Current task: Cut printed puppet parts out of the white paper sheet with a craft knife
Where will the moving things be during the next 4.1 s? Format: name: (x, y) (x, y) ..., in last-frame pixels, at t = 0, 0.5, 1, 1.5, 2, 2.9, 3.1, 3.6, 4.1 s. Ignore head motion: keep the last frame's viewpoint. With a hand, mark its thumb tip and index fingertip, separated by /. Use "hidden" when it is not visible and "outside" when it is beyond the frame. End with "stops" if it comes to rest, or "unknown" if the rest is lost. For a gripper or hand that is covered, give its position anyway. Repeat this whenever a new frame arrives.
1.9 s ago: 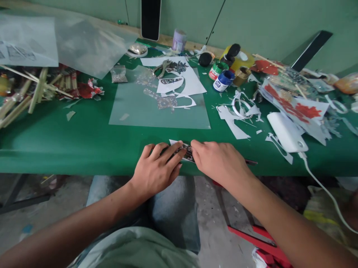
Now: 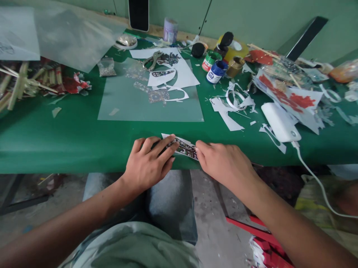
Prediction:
printed paper puppet part: (181, 147) (181, 147) (181, 147) (182, 146) (183, 146) (165, 158) (135, 187) hidden hidden
thin dark red craft knife: hidden hidden (261, 172) (262, 174) (237, 170) (189, 161) (179, 199) hidden hidden
left hand: (172, 157)/(178, 144) (172, 157)/(178, 143) (171, 156)/(178, 143) (172, 156)/(178, 143) (172, 155)/(178, 143) (148, 161)/(148, 148) (117, 218)/(126, 178) unknown
right hand: (201, 149)/(205, 157) (203, 151)/(207, 158) (207, 151)/(210, 160) (208, 153)/(212, 162) (211, 156)/(213, 164) (172, 162)/(189, 171) (144, 209)/(169, 204) unknown

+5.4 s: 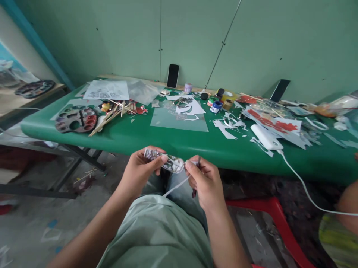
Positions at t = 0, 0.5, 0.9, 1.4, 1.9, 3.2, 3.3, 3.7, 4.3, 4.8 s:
printed paper puppet part: (166, 160) (162, 171) (168, 177) (166, 180) (165, 190) (178, 134) (177, 135) (178, 138) stops
thin dark red craft knife: (196, 177) (203, 163) (192, 169) (189, 192) hidden hidden hidden hidden hidden (208, 131)
thin white paper offcut strip: (177, 185) (185, 163) (180, 162) (179, 184) (187, 190) (198, 115) (204, 118) (218, 126) stops
left hand: (167, 156)/(164, 157) (173, 163)/(160, 175) (179, 171)/(164, 179) (176, 168)/(174, 179) (178, 170)/(171, 180) (176, 137)/(180, 136) (176, 139)/(180, 136) (177, 143)/(180, 137) stops
right hand: (187, 160)/(187, 172) (196, 158)/(194, 157) (179, 165)/(180, 174) (180, 167)/(186, 180) (181, 171)/(184, 184) (199, 114)/(199, 117) (203, 113)/(202, 117) (180, 130)/(182, 135) (183, 132)/(184, 138) (183, 133)/(185, 138)

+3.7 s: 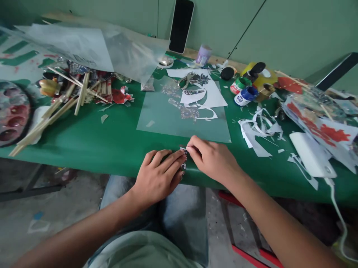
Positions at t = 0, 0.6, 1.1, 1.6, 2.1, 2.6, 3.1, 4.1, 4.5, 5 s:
printed paper puppet part: (183, 160) (183, 160) (184, 160) (184, 159) (184, 160) (177, 172) (174, 204) hidden (186, 202) (177, 158)
thin dark red craft knife: hidden hidden (239, 156) (241, 158) (248, 163) (199, 151) (209, 176) hidden (228, 207) (212, 137)
left hand: (181, 170)/(186, 158) (180, 169)/(187, 158) (181, 169)/(186, 157) (182, 168)/(186, 157) (182, 168)/(186, 157) (171, 169)/(184, 166) (183, 204)/(190, 200) unknown
right hand: (189, 147)/(190, 151) (192, 149)/(192, 155) (192, 150)/(194, 155) (194, 150)/(197, 157) (200, 153)/(203, 160) (192, 152)/(197, 159) (193, 180)/(200, 190) unknown

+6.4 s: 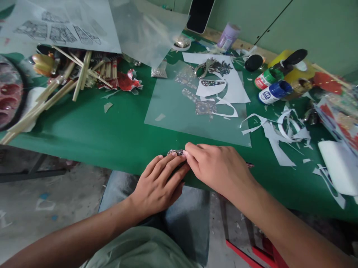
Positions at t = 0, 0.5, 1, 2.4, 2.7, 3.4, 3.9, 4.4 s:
printed paper puppet part: (179, 153) (179, 154) (180, 154) (186, 157) (186, 157) (188, 158) (188, 157) (185, 156)
thin dark red craft knife: (249, 165) (253, 168) (256, 168) (269, 174) (271, 174) (281, 177) (286, 181) (201, 161)
left hand: (181, 180)/(187, 166) (181, 179)/(188, 166) (184, 179)/(189, 164) (184, 178)/(190, 163) (184, 177)/(192, 165) (183, 177)/(192, 164) (185, 174)/(193, 163) (185, 159)/(183, 144)
right hand: (189, 152)/(194, 158) (193, 153)/(196, 160) (197, 154)/(200, 162) (206, 157)/(209, 165) (207, 158)/(211, 165) (216, 160)/(219, 168) (218, 160)/(222, 168) (194, 166)/(198, 163)

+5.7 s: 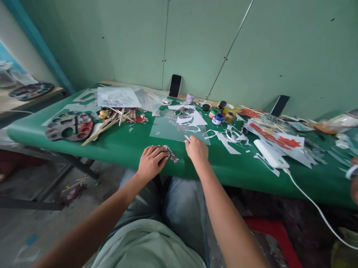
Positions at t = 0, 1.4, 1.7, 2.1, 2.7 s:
printed paper puppet part: (170, 154) (179, 178) (176, 181) (179, 159) (192, 146)
thin dark red craft knife: (187, 138) (200, 203) (198, 203) (196, 168) (201, 146)
left hand: (167, 157)/(169, 155) (178, 177)/(170, 184) (183, 180)/(175, 185) (172, 162)/(170, 152) (173, 142)/(177, 133)
right hand: (186, 141)/(186, 142) (184, 192)/(185, 208) (179, 197)/(183, 209) (183, 165)/(195, 175) (196, 148)/(201, 153)

